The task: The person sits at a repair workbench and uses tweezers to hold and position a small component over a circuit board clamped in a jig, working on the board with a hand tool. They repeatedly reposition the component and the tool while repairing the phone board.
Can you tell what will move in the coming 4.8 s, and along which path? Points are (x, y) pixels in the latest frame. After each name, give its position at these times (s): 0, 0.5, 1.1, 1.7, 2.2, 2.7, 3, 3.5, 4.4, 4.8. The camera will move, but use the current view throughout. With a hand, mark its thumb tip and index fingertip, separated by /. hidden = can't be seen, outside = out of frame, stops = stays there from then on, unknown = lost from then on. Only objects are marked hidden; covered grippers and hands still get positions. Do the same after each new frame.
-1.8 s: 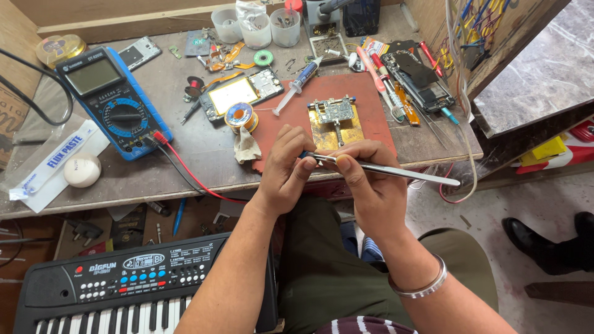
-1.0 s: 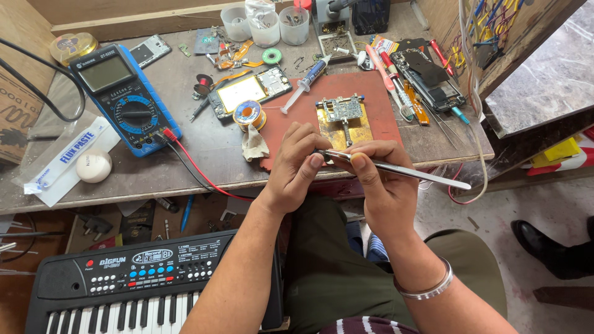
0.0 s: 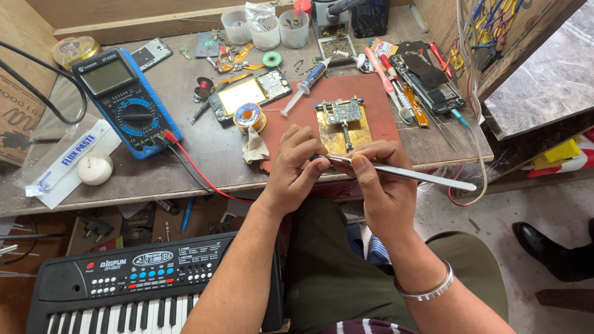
long steel tweezers: (403, 172) (409, 164) (369, 153) (374, 157) (376, 145) (384, 142) (386, 147) (382, 151) (372, 153) (373, 151)
blue-handled hand tool: (314, 158) (313, 159) (318, 160) (323, 156) (319, 153) (336, 148) (334, 149) (323, 150) (312, 163) (316, 162)
left hand: (332, 163)/(324, 158) (333, 162)/(322, 161) (335, 165)/(324, 158) (332, 164)/(330, 152) (332, 160)/(332, 147) (334, 153)/(341, 139) (334, 151)/(344, 134) (332, 154)/(337, 137) (327, 162)/(323, 157) (333, 162)/(322, 154)
right hand: (361, 158)/(363, 157) (367, 159)/(368, 153) (345, 164)/(334, 151) (339, 164)/(341, 154) (352, 156)/(347, 156) (368, 146)/(352, 145) (353, 152)/(349, 137) (343, 162)/(350, 139) (341, 169)/(338, 163) (344, 168)/(341, 160)

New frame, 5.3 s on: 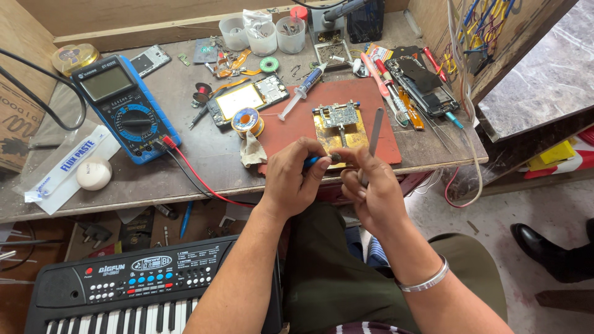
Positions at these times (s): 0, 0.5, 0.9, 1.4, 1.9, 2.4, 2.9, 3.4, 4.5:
long steel tweezers: (372, 150) (373, 150) (398, 158) (403, 167) (390, 172) (378, 181) (376, 150) (391, 159) (392, 153)
blue-handled hand tool: (311, 161) (314, 161) (306, 154) (301, 151) (307, 151) stops
left hand: (330, 159)/(319, 154) (333, 158)/(325, 150) (324, 149)/(319, 138) (318, 146)/(317, 135) (323, 149)/(323, 136) (323, 149)/(322, 136) (322, 148)/(322, 137) (323, 149)/(322, 138) (325, 152)/(325, 142)
right hand: (363, 149)/(336, 154) (349, 152)/(337, 154) (413, 139)/(377, 154) (369, 156)/(365, 143) (361, 161)/(353, 149) (351, 163)/(347, 152) (376, 144)/(360, 141) (364, 153)/(353, 144) (374, 146)/(355, 142)

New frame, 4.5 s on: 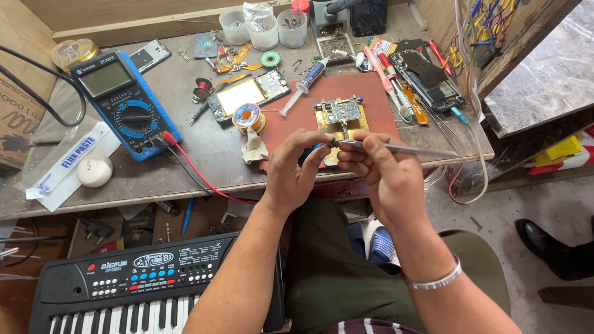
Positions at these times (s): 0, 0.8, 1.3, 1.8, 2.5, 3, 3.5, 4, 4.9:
long steel tweezers: (395, 148) (400, 155) (403, 162) (390, 174) (393, 173) (387, 177) (395, 171) stops
right hand: (376, 141)/(358, 137) (377, 148)/(363, 138) (373, 152)/(361, 143) (358, 158)/(353, 142) (369, 159)/(364, 149) (362, 158)/(355, 143) (366, 154)/(357, 143) stops

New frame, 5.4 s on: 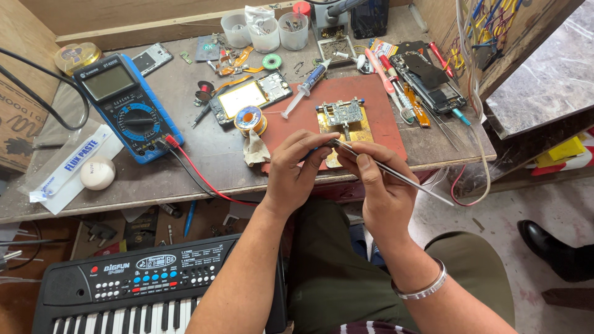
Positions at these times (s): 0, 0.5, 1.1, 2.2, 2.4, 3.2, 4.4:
long steel tweezers: (394, 173) (395, 173) (392, 174) (377, 151) (350, 168) (348, 171) (397, 148)
blue-handled hand tool: (313, 150) (315, 149) (315, 150) (299, 150) (297, 155) (300, 167) (330, 158)
left hand: (328, 150)/(335, 132) (330, 150)/(337, 134) (330, 149)/(337, 132) (320, 136)/(316, 129) (315, 140)/(312, 133) (317, 155)/(309, 154) (325, 162)/(312, 155)
right hand: (366, 158)/(358, 146) (366, 157)/(358, 145) (363, 157)/(354, 143) (364, 152)/(350, 156) (352, 167)/(341, 162) (344, 172)/(347, 171) (372, 151)/(366, 145)

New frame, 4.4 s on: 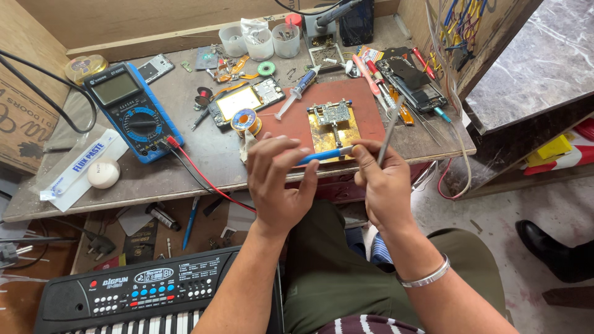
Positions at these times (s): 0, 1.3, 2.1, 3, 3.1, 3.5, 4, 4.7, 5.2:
long steel tweezers: (384, 147) (381, 163) (377, 155) (376, 157) (376, 156) (364, 142) (388, 158) (401, 162) (398, 165)
blue-handled hand tool: (320, 156) (303, 146) (315, 152) (314, 151) (314, 152) (312, 153) (311, 151) (316, 155) (316, 156)
left hand: (315, 159)/(301, 152) (300, 157)/(304, 132) (314, 166)/(316, 129) (319, 166)/(319, 129) (319, 165)/(320, 130) (317, 165)/(321, 133) (316, 160)/(317, 133) (316, 164)/(329, 135) (318, 166)/(330, 136)
right hand: (360, 150)/(356, 145) (388, 147)/(363, 169) (364, 141)/(350, 132) (370, 142)/(353, 135) (373, 141)/(356, 135) (385, 137)/(371, 130) (361, 150)/(357, 142) (364, 145)/(363, 138) (363, 148)/(362, 141)

